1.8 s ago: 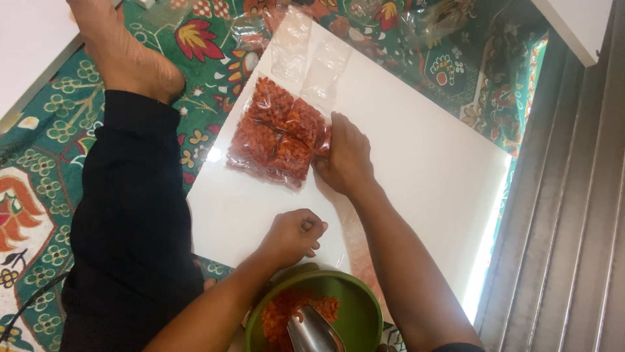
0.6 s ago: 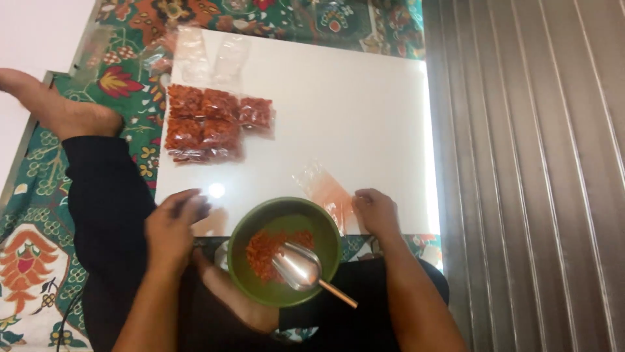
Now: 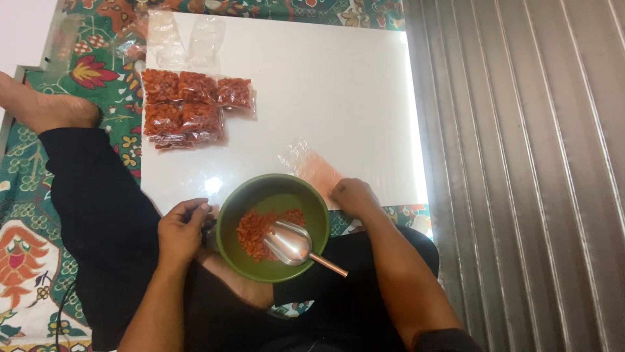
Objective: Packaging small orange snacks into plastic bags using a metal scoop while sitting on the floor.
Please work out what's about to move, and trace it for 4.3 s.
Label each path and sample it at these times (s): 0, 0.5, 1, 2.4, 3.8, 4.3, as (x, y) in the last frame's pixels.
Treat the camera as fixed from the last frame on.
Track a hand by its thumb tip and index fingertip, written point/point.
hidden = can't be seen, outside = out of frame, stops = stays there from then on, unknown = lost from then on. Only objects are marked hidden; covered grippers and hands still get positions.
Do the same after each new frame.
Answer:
clear plastic bag: (327, 181) (342, 182) (307, 220) (288, 245) (287, 272) (286, 273)
left hand: (206, 209)/(206, 202) (202, 207)/(201, 200) (278, 257)/(281, 242) (268, 249)/(271, 238) (279, 264)/(275, 274) (277, 262)/(277, 266)
right hand: (333, 194)/(337, 197) (348, 178)/(351, 189) (320, 220)/(306, 206) (322, 239)/(319, 241) (292, 256)/(291, 258) (291, 249)/(292, 253)

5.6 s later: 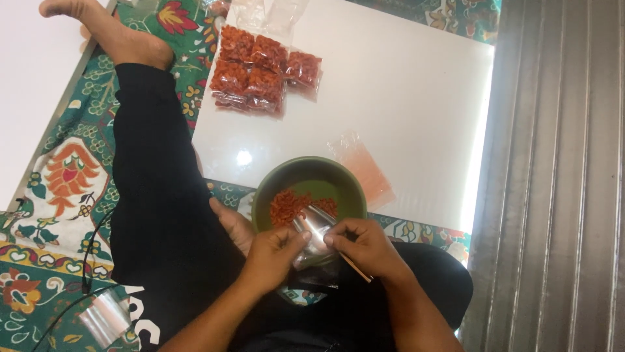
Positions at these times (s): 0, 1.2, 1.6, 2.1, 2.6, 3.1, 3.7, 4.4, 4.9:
clear plastic bag: (316, 260) (314, 241) (312, 245) (310, 240) (307, 230) (312, 228) (315, 232) (321, 247) (319, 234)
left hand: (305, 238)/(303, 254) (311, 244)/(312, 239) (311, 242)/(311, 228) (300, 236)/(297, 220) (293, 234)/(285, 217) (300, 231)/(306, 222) (301, 241)/(302, 236) (292, 245)/(301, 232) (285, 236)/(297, 226)
right hand: (328, 242)/(328, 242) (323, 235)/(326, 243) (319, 243)/(328, 243) (320, 242)/(321, 242) (323, 236)/(321, 232) (318, 237)/(316, 235) (346, 223)/(339, 196) (328, 233)/(324, 226) (346, 223)/(349, 221)

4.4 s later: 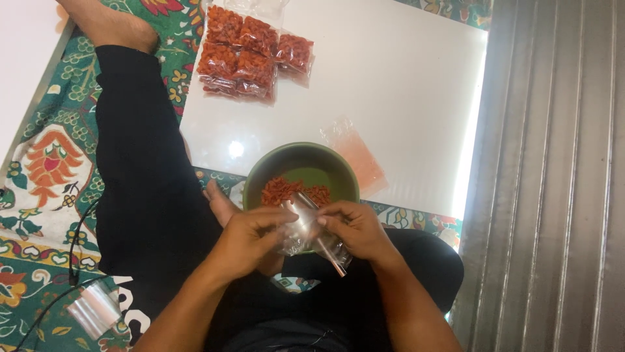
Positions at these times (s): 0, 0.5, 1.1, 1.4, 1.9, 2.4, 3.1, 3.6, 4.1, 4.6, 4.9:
clear plastic bag: (314, 236) (312, 223) (313, 222) (283, 173) (283, 164) (305, 172) (303, 170) (277, 166) (296, 208) (321, 218) (321, 218)
metal scoop: (305, 219) (305, 219) (305, 219) (305, 219) (302, 223) (344, 205) (326, 216) (343, 210) (372, 226) (384, 233) (381, 233)
left hand: (285, 235)/(294, 221) (278, 225)/(290, 215) (275, 238)/(286, 207) (258, 203)/(253, 171) (258, 187)/(255, 159) (276, 196)/(283, 175) (277, 195)/(281, 171) (247, 196)/(256, 180) (296, 206)/(299, 192) (310, 225)/(320, 204) (315, 231)/(324, 205)
right hand: (321, 222)/(318, 215) (340, 212)/(343, 210) (340, 202)/(346, 198) (334, 229)/(342, 218) (335, 240)/(338, 234) (381, 216)/(379, 202) (361, 221)/(356, 211) (381, 226)/(377, 211) (413, 241)/(407, 224) (435, 249)/(431, 231) (436, 248)/(431, 230)

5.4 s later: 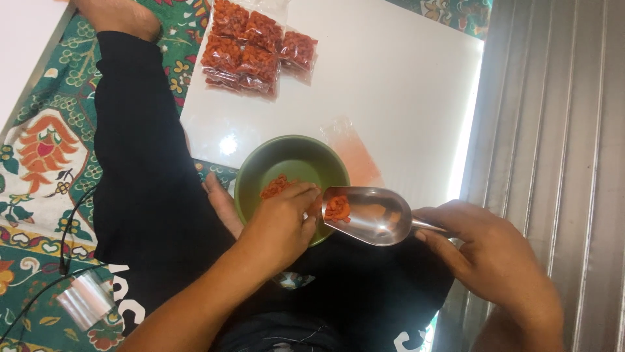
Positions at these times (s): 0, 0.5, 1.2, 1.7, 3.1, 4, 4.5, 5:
clear plastic bag: (316, 207) (314, 207) (312, 207) (309, 208) (271, 178) (277, 190) (301, 200) (301, 205)
metal scoop: (370, 216) (366, 214) (365, 215) (363, 216) (323, 183) (335, 208) (352, 205) (344, 201)
left hand: (311, 218)/(319, 190) (309, 222)/(320, 192) (309, 220)/(317, 190) (307, 222)/(316, 189) (259, 188)/(257, 158) (272, 197)/(276, 170) (291, 216)/(303, 186) (290, 217)/(299, 183)
right hand: (424, 237)/(420, 222) (422, 235)/(419, 222) (415, 233)/(411, 219) (417, 232)/(415, 226) (347, 186)/(344, 182) (372, 216)/(366, 204) (405, 217)/(396, 205) (397, 218)/(390, 203)

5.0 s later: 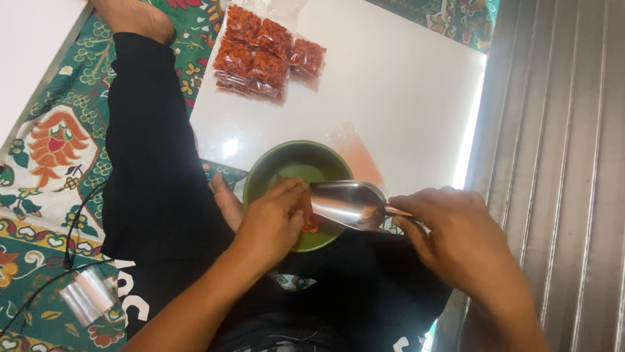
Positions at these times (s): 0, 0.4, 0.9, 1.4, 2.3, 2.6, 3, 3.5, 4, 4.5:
clear plastic bag: (306, 207) (275, 183) (299, 196) (299, 192) (306, 208) (302, 211) (274, 189) (283, 189) (299, 191) (284, 192)
metal scoop: (351, 205) (335, 191) (345, 203) (351, 215) (347, 207) (343, 208) (347, 204) (349, 202) (341, 226) (354, 217)
green plastic bowl: (299, 196) (299, 198) (319, 203) (320, 203) (299, 200) (299, 200) (299, 200) (314, 204) (324, 206) (312, 203)
left hand: (295, 219)/(305, 186) (265, 190)/(266, 164) (300, 206)/(306, 177) (293, 208)/(296, 178) (300, 220)/(305, 191) (299, 214)/(302, 190) (268, 193)/(268, 164) (277, 198)/(289, 181) (298, 202)/(304, 175) (272, 201)/(271, 173)
right hand: (401, 223)/(395, 208) (371, 199)/(361, 196) (378, 206)/(374, 202) (390, 221)/(385, 211) (407, 222)/(395, 210) (397, 221)/(390, 212) (393, 209)/(387, 194) (383, 209)/(380, 210) (376, 228)/(371, 222) (393, 225)/(388, 214)

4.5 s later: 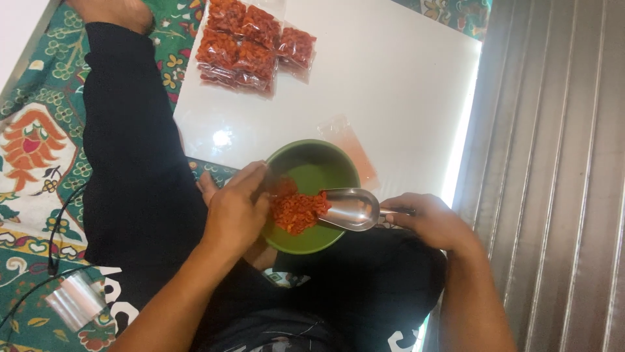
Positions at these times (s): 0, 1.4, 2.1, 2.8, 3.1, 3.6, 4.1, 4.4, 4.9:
clear plastic bag: (278, 187) (300, 200) (278, 175) (312, 183) (323, 181) (321, 184) (298, 189) (299, 198) (316, 205)
metal scoop: (351, 209) (339, 197) (339, 183) (346, 201) (341, 198) (328, 215) (340, 218) (358, 212) (363, 204)
green plastic bowl: (308, 197) (290, 198) (309, 194) (331, 202) (333, 201) (326, 201) (318, 203) (303, 201) (298, 200)
left hand: (266, 196)/(263, 167) (295, 206)/(303, 181) (276, 183)/(278, 156) (307, 185)/(310, 159) (318, 189)/(324, 162) (315, 190)/(322, 165) (288, 195)/(291, 169) (291, 203)/(302, 179) (303, 216)/(316, 185)
right hand: (389, 217)/(384, 206) (392, 205)/(385, 197) (373, 188)/(365, 182) (374, 216)/(367, 208) (368, 207)/(359, 203) (358, 219)/(350, 212) (375, 225)/(367, 216) (400, 222)/(391, 212) (417, 218)/(405, 206)

